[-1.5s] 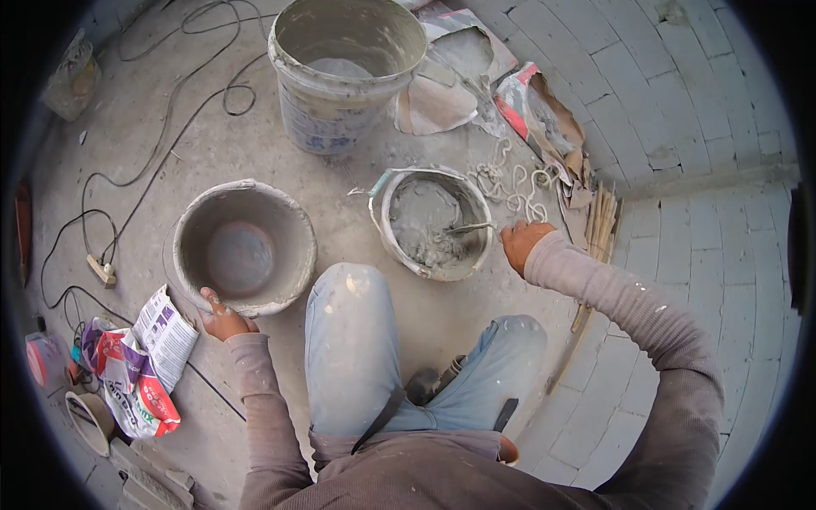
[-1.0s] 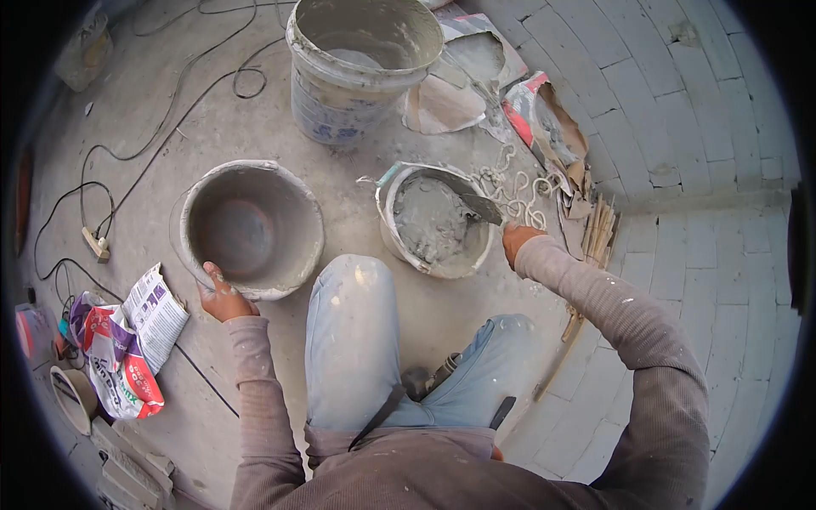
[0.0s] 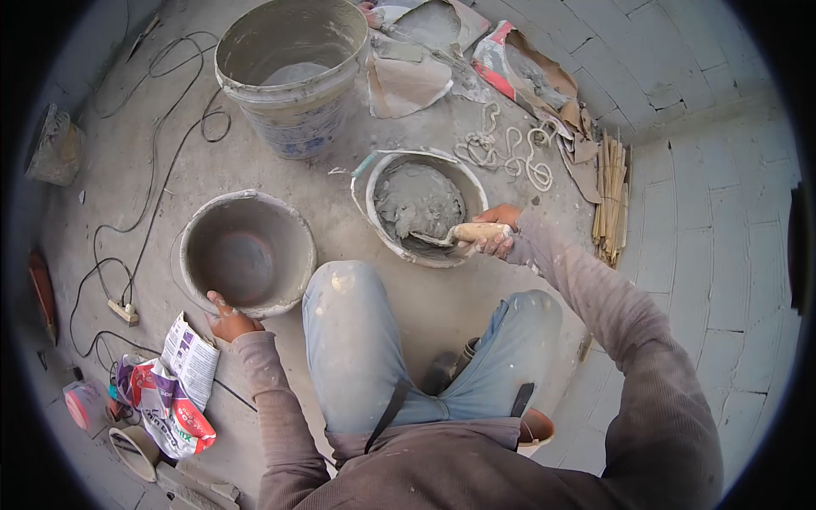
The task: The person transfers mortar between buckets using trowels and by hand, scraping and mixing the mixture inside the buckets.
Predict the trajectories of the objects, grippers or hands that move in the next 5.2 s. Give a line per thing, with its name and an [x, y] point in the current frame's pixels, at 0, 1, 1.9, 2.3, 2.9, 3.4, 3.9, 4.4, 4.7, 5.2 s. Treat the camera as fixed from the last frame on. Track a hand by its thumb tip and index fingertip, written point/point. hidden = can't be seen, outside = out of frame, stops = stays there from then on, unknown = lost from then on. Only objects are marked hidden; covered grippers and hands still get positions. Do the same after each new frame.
empty mortar-stained bucket: [247, 255] [240, 252] [179, 276] [197, 294] [198, 255] [220, 268] [207, 287] [218, 284] [237, 317] [266, 385]
wooden-handled trowel: [446, 238] [502, 182] [450, 230] [405, 215] [411, 145] [396, 208] [409, 134] [428, 159] [376, 138] [387, 147]
left hand: [211, 290]/[213, 288] [217, 289]/[220, 292] [151, 307]/[176, 325] [166, 323]/[194, 345] [160, 272]/[180, 305] [184, 290]/[202, 316] [166, 311]/[190, 336] [183, 320]/[215, 344] [216, 365]/[251, 377] [270, 436]/[296, 430]
right hand: [470, 223]/[460, 247] [548, 207]/[539, 201] [440, 258]/[446, 261] [404, 216]/[408, 223] [454, 154]/[425, 158] [404, 206]/[404, 220] [453, 139]/[418, 148] [464, 172]/[464, 168] [430, 142]/[414, 130] [419, 148]/[419, 143]

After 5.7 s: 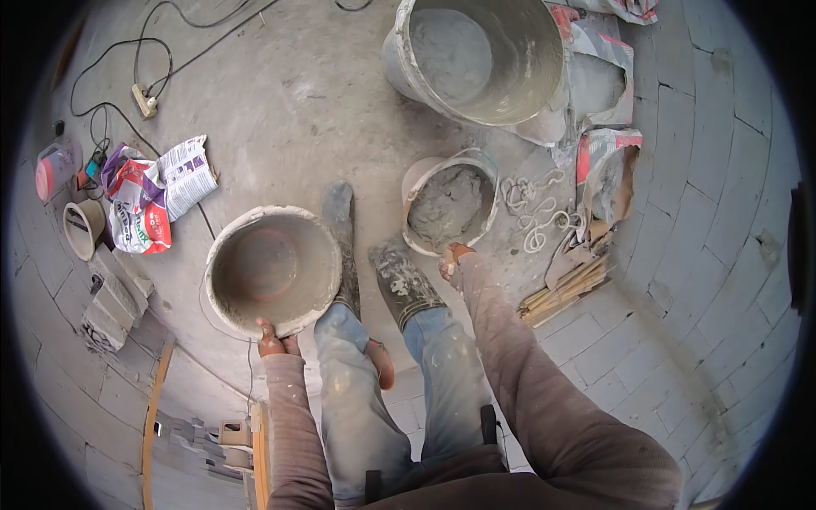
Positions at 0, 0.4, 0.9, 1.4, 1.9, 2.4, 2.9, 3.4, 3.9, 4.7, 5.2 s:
empty mortar-stained bucket: [273, 272] [272, 256] [288, 255] [286, 240] [307, 219] [293, 195] [295, 211] [293, 206] [289, 212] [248, 223] [282, 207]
wooden-handled trowel: [442, 246] [469, 248] [457, 218] [474, 246] [465, 251] [435, 246] [411, 314] [434, 263] [464, 293] [460, 247] [453, 220]
left hand: [257, 317]/[268, 309] [249, 300]/[261, 297] [261, 296]/[271, 294] [259, 281]/[268, 278] [274, 255]/[280, 257] [262, 232]/[268, 232] [269, 244]/[269, 242] [267, 241]/[265, 237] [260, 252]/[268, 247] [229, 265]/[244, 260] [252, 240]/[264, 243]
right hand: [450, 243]/[448, 252] [472, 282]/[483, 279] [452, 238]/[461, 223] [468, 299]/[484, 275] [457, 299]/[466, 289] [428, 287]/[443, 274] [401, 346]/[415, 338] [423, 298]/[418, 296] [456, 336]/[470, 325] [456, 279]/[468, 274] [447, 251]/[459, 234]

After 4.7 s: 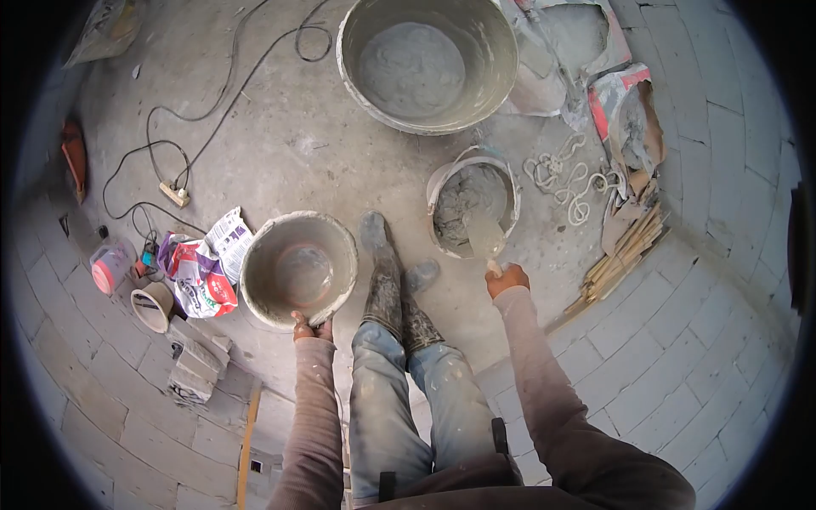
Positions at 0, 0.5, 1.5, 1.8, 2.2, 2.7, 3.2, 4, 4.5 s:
empty mortar-stained bucket: [298, 270] [323, 250] [331, 235] [335, 213] [329, 211] [321, 217] [331, 213] [319, 203] [322, 207]
wooden-handled trowel: [487, 242] [475, 220] [491, 245] [496, 238] [473, 266] [485, 291] [469, 303] [462, 275] [483, 268]
left hand: [290, 308]/[304, 302] [303, 283]/[316, 283] [310, 269]/[322, 271] [313, 245]/[323, 252] [310, 245]/[320, 248] [306, 251]/[316, 251] [313, 245]/[319, 246] [309, 239]/[319, 240] [317, 243]/[327, 243]
right hand: [490, 273]/[502, 265] [477, 249]/[485, 230] [498, 281]/[507, 270] [491, 299]/[508, 280] [478, 311]/[486, 303] [484, 331]/[483, 329] [471, 328]/[465, 345] [462, 306]/[473, 301] [478, 303]/[474, 302]

